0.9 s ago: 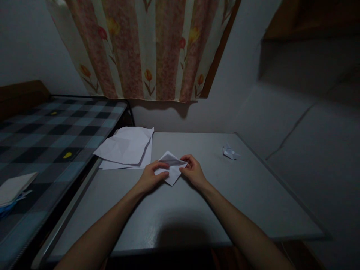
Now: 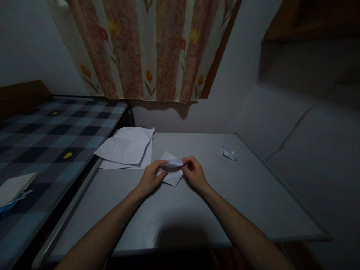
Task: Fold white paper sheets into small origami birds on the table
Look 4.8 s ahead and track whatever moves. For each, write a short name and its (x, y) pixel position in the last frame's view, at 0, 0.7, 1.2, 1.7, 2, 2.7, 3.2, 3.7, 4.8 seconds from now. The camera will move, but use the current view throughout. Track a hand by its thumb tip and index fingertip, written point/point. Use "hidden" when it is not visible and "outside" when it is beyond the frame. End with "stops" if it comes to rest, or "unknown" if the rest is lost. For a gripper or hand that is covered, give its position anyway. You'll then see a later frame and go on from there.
creased white paper sheet: (171, 168) (174, 170) (169, 162) (177, 164) (176, 167) (175, 165) (178, 165) (178, 165) (181, 163)
left hand: (166, 172)/(168, 163) (169, 170)/(168, 173) (165, 161)/(166, 166) (177, 182)/(172, 159) (171, 176)/(175, 168) (162, 173)/(165, 174) (163, 173)/(169, 163) (167, 174)/(166, 175) (161, 168)/(161, 154)
right hand: (181, 167)/(182, 165) (184, 161)/(187, 161) (181, 164)/(182, 152) (178, 165)/(177, 160) (180, 170)/(177, 164) (185, 172)/(181, 170) (189, 172)/(186, 167) (188, 172)/(191, 173) (198, 156)/(194, 158)

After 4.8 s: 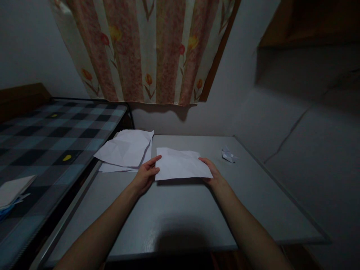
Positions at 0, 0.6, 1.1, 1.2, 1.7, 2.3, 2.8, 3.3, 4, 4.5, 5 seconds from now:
creased white paper sheet: (180, 165) (182, 163) (179, 161) (178, 161) (169, 157) (183, 161) (172, 151) (178, 168) (173, 167) (172, 168) (119, 140)
left hand: (161, 170)/(161, 157) (164, 170)/(165, 163) (157, 165)/(161, 165) (155, 165)/(159, 165) (150, 160)/(150, 154) (176, 184)/(174, 168) (142, 154)/(142, 159) (152, 161)/(150, 166) (141, 153)/(139, 164) (141, 153)/(139, 160) (112, 153)/(110, 156)
right hand: (197, 159)/(193, 160) (199, 156)/(197, 155) (197, 157)/(195, 157) (196, 157)/(194, 157) (198, 158)/(191, 158) (186, 162)/(185, 159) (203, 152)/(200, 155) (203, 152)/(201, 160) (203, 151)/(200, 159) (202, 153)/(200, 161) (213, 149)/(213, 154)

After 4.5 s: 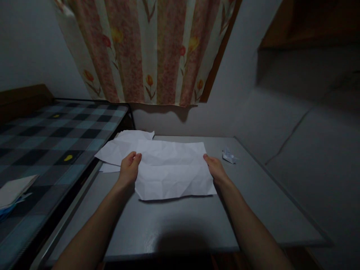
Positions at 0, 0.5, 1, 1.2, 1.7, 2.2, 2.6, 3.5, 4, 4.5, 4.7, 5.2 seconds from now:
creased white paper sheet: (173, 170) (120, 141) (126, 148) stops
small folded white paper figure: (229, 157) (229, 157) (229, 156) (228, 155) (180, 168) (174, 178) (174, 177) (172, 168) (171, 165) (171, 166) (172, 172) (170, 169)
left hand: (142, 155)/(139, 161) (113, 154)/(111, 157) (107, 156)/(89, 154) (128, 153)/(124, 146) (154, 166)/(152, 159) (170, 177)/(169, 178) (176, 185)/(176, 166) (168, 173)/(169, 166) (168, 171)/(169, 170) (165, 170)/(169, 170) (166, 172)/(167, 174) (166, 174)/(168, 168)
right hand: (202, 155)/(201, 162) (214, 151)/(214, 156) (226, 161)/(234, 154) (229, 163)/(232, 158) (190, 170)/(188, 171) (178, 176)/(177, 177) (177, 172)/(176, 172) (174, 175)/(170, 162) (178, 170)/(177, 167) (179, 168)/(178, 168) (176, 172)/(179, 169) (177, 171)/(176, 170)

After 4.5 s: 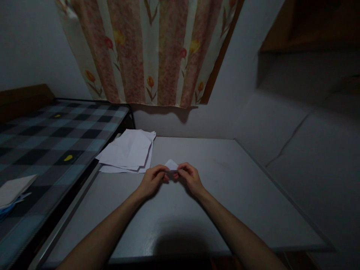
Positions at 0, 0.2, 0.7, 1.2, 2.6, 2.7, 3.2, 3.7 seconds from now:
left hand: (165, 172)/(169, 172) (166, 173)/(167, 176) (165, 176)/(168, 170) (166, 172)/(165, 180) (162, 173)/(161, 166) (161, 171)/(160, 164) (162, 172)/(162, 166) (159, 168)/(165, 177)
right hand: (178, 169)/(178, 170) (176, 174)/(179, 171) (176, 173)/(175, 172) (178, 167)/(177, 168) (178, 172)/(179, 162) (178, 171)/(179, 163) (180, 169)/(179, 164) (180, 167)/(177, 168)

